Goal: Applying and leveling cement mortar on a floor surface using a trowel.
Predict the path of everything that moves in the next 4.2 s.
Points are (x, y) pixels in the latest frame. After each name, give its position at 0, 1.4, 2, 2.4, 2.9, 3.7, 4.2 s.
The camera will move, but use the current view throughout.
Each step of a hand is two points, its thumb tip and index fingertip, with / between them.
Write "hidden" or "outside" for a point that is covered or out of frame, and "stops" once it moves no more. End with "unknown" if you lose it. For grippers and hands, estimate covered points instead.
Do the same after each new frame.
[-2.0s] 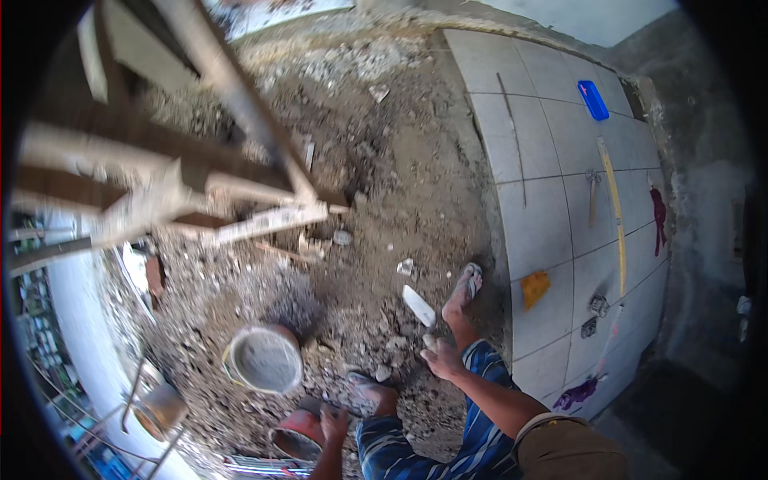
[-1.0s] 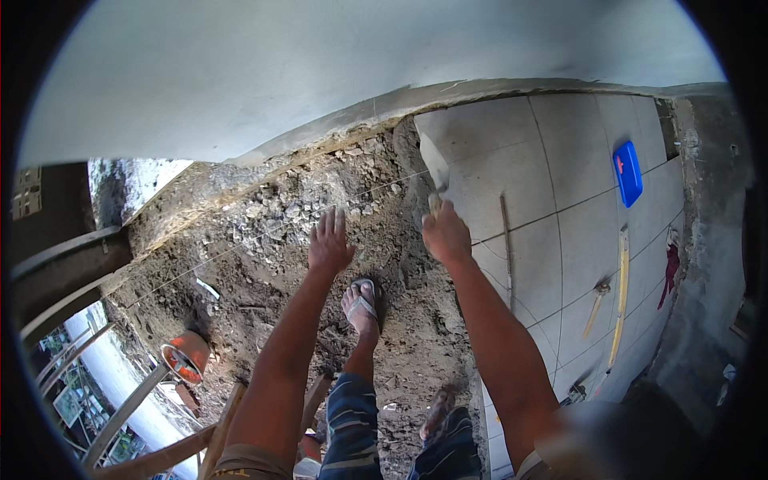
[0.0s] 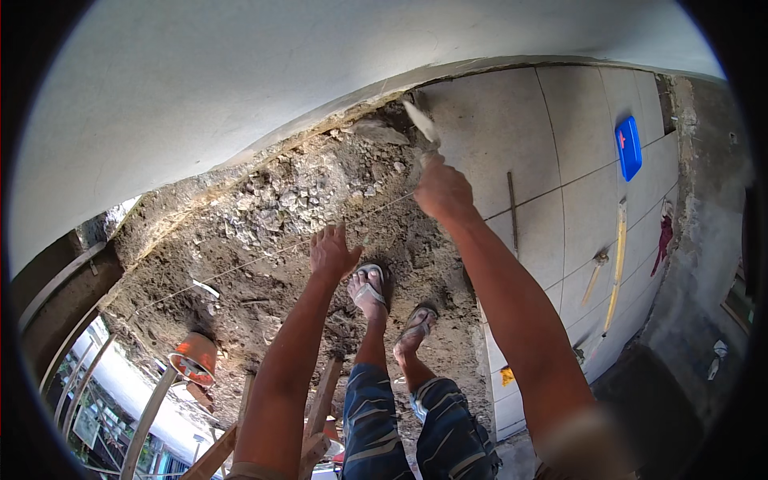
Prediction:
steel trowel with wooden handle: (427, 132) (484, 210) (461, 185) (463, 194) (470, 187) (459, 176) (447, 202)
thin white guide string: (330, 230) (330, 230) (320, 204) (303, 190) (305, 195) (320, 191) (322, 196)
left hand: (361, 250)/(341, 222) (338, 201)/(326, 182) (330, 202)/(327, 196) (317, 178)/(318, 180) (319, 182)/(319, 181) (328, 185)/(326, 186) (321, 190)/(318, 189)
right hand: (423, 179)/(438, 168) (480, 258)/(494, 237) (457, 226)/(471, 210) (468, 241)/(481, 224) (476, 239)/(482, 220) (459, 219)/(469, 204) (454, 255)/(463, 232)

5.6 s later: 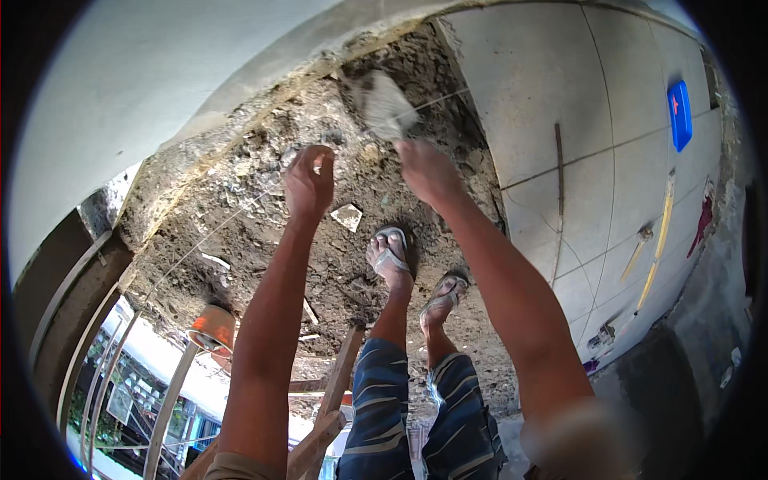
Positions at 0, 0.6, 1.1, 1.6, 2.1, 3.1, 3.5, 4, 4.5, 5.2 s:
steel trowel with wooden handle: (391, 115) (470, 187) (483, 143) (507, 183) (516, 240) (520, 301) (520, 284) (518, 304) (531, 313) (513, 364)
thin white guide string: (322, 154) (308, 197) (308, 197) (308, 197) (308, 197) hidden hidden hidden hidden hidden
left hand: (328, 155)/(326, 154) (325, 194)/(316, 179) (397, 264)/(370, 232) (428, 394)/(408, 372) (467, 387)/(457, 375) (460, 395)/(452, 385) (459, 423)/(450, 412) (468, 420)/(461, 411) (477, 415)/(474, 409) (488, 415)/(483, 408)
right hand: (404, 151)/(413, 166) (478, 207)/(475, 232) (488, 182)/(497, 176) (519, 238)/(520, 221) (520, 264)/(526, 242) (517, 327)/(526, 313) (512, 312)/(519, 302) (512, 328)/(523, 311) (529, 334)/(534, 332) (515, 382)/(520, 374)

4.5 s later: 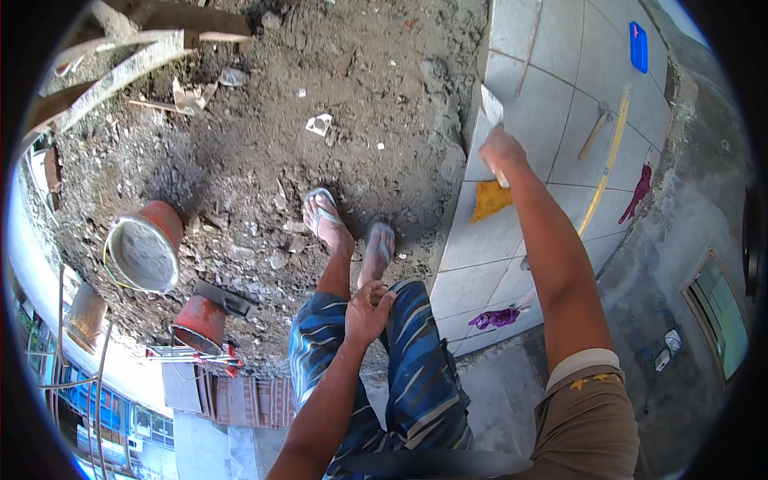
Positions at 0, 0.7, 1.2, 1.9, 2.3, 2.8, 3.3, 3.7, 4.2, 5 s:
steel trowel with wooden handle: (494, 114) (436, 248) (435, 282) (435, 291) (424, 306) (418, 332) (410, 346) (406, 356) (400, 365) (396, 367)
left hand: (390, 295)/(381, 285) (402, 314)/(391, 302) (371, 363)/(363, 353) (365, 380)/(358, 373) (368, 382)/(362, 375) (368, 381)/(361, 375) (361, 382)/(354, 375) (357, 382)/(352, 376) (351, 381)/(344, 374) (345, 380)/(339, 374)
right hand: (486, 154)/(492, 158) (437, 281)/(443, 271) (429, 302)/(435, 294) (427, 311)/(434, 303) (417, 326)/(422, 319) (413, 348)/(416, 343) (406, 359)/(407, 358) (402, 368)/(405, 365) (396, 377)/(399, 373) (390, 380)/(392, 376)

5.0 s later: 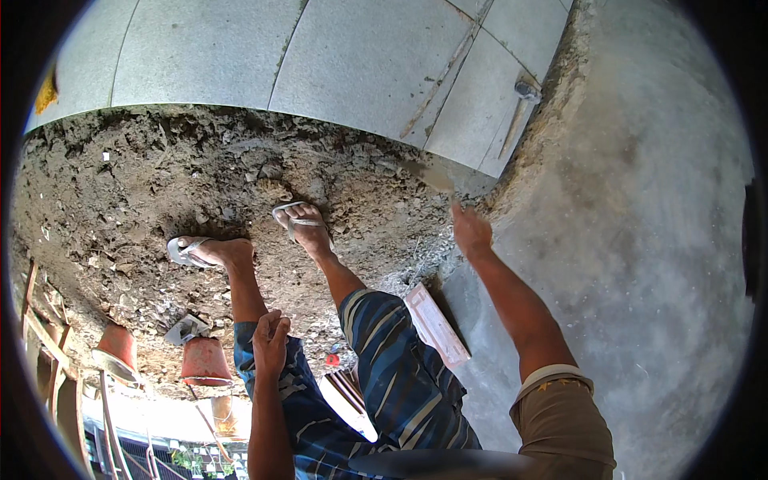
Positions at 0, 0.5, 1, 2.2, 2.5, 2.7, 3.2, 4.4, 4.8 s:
steel trowel with wooden handle: (446, 187) (461, 178) (468, 182) (490, 197) (484, 213) (486, 203) (488, 189) (492, 195) (495, 198)
left hand: (285, 321)/(281, 315) (279, 324)/(275, 318) (276, 325)/(271, 320) (266, 318)/(258, 310) (256, 318)/(248, 312) stops
right hand: (458, 217)/(459, 205) (476, 200)/(477, 189) (482, 208)/(483, 199) (489, 232)/(493, 224) (479, 222)/(473, 226) (479, 216)/(468, 217) (479, 197)/(467, 197) (495, 202)/(482, 210) (498, 204)/(484, 214)

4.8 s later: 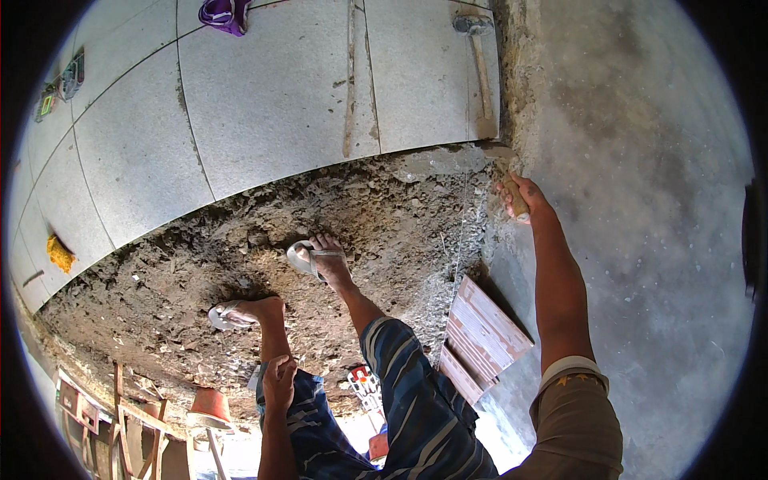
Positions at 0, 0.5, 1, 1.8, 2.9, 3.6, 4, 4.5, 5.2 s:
steel trowel with wooden handle: (504, 163) (510, 166) (501, 164) (498, 168) (501, 178) (487, 167) (479, 177) (446, 193) (433, 204)
left hand: (291, 364)/(285, 358) (295, 364)/(290, 358) (295, 364)/(289, 359) (300, 358)/(294, 353) (292, 353)/(286, 346) (297, 357)/(292, 352) (303, 352)/(296, 347) (298, 355)/(294, 351) (294, 355)/(291, 351)
right hand: (510, 169)/(498, 186) (518, 181)/(514, 198) (513, 175)/(522, 172) (510, 184)/(519, 183) (509, 198)/(517, 195) (505, 185)/(511, 181) (503, 197)/(508, 193) (459, 223)/(470, 219) (450, 230)/(460, 220)

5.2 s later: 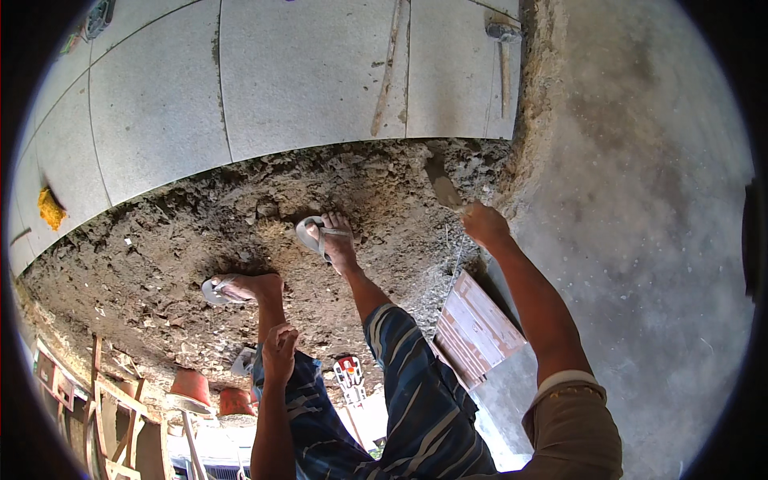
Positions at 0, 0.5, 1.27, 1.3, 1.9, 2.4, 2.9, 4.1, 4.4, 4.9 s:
steel trowel with wooden handle: (448, 193) (464, 186) (479, 192) (495, 186) (542, 174) (379, 175) (320, 190) (159, 211) (218, 248) (142, 256)
left hand: (294, 334)/(291, 329) (292, 335)/(288, 329) (296, 333)/(291, 329) (297, 335)/(292, 330) (317, 318)/(315, 314) (310, 336)/(306, 331) (297, 335)/(299, 329) (271, 421)/(256, 415) (248, 421)/(242, 414) (234, 422)/(233, 412)
right hand: (462, 219)/(471, 212) (476, 215)/(486, 212) (492, 221)/(501, 220) (500, 212)/(509, 212) (541, 195)/(544, 196) (395, 209)/(410, 194) (328, 224)/(337, 209) (171, 227)/(176, 208) (225, 262)/(234, 247) (152, 273)/(160, 265)

